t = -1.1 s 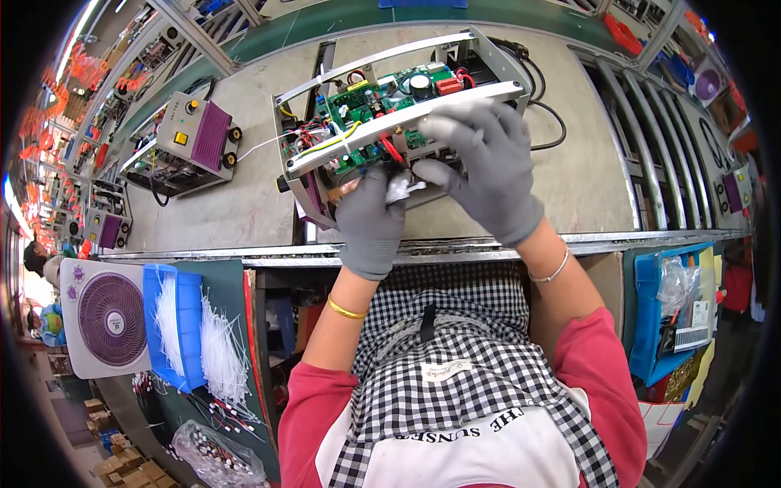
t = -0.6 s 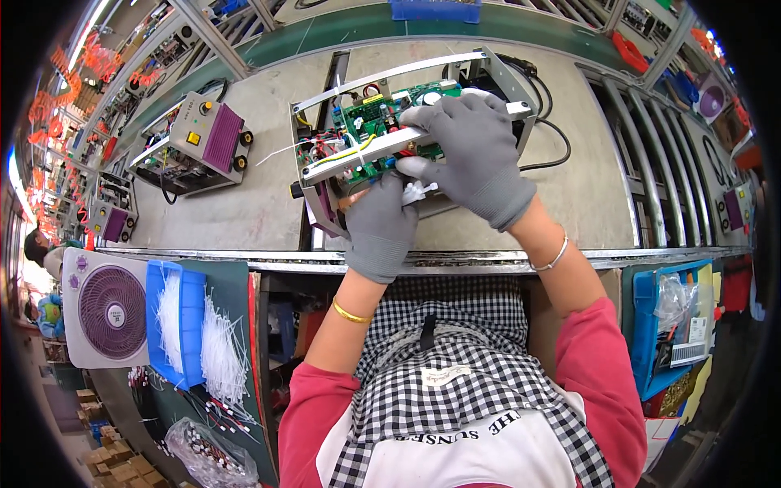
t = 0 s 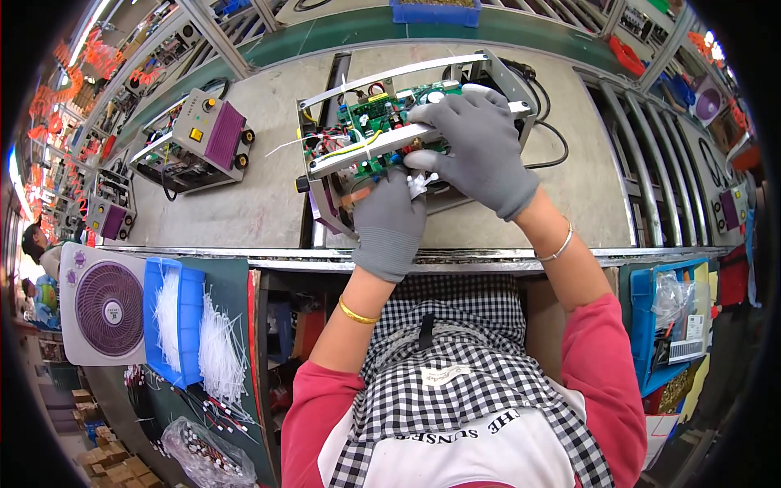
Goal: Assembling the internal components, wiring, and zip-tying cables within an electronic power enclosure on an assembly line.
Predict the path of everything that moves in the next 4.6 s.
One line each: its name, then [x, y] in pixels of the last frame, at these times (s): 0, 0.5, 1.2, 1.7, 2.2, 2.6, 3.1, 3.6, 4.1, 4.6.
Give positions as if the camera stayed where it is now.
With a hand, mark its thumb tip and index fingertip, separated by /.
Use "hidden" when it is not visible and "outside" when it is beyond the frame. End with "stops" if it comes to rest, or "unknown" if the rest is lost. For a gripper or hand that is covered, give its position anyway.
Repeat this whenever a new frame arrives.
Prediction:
bunch of white zip ties: [417, 185] [397, 200] [365, 224] [384, 192] [391, 188] [373, 192] [374, 193] [377, 187] [376, 182] hidden
single white zip tie: hidden hidden [404, 193] [408, 185] [417, 153] [421, 164] [415, 166] [414, 170] [406, 180] [396, 189]
left hand: [413, 196]/[404, 175] [422, 192]/[405, 179] [390, 220]/[394, 213] [388, 194]/[382, 177] [401, 184]/[399, 176] [406, 175]/[414, 181] [402, 174]/[410, 184] [410, 174]/[406, 180] [410, 171]/[402, 173] [405, 189]/[402, 189]
right hand: [418, 156]/[426, 119] [420, 193]/[424, 167] [426, 187]/[432, 172] [407, 171]/[414, 142] [432, 157]/[431, 147] [444, 180]/[441, 167] [426, 186]/[432, 174] [428, 197]/[430, 186] [425, 189]/[426, 182] [424, 201]/[424, 190]

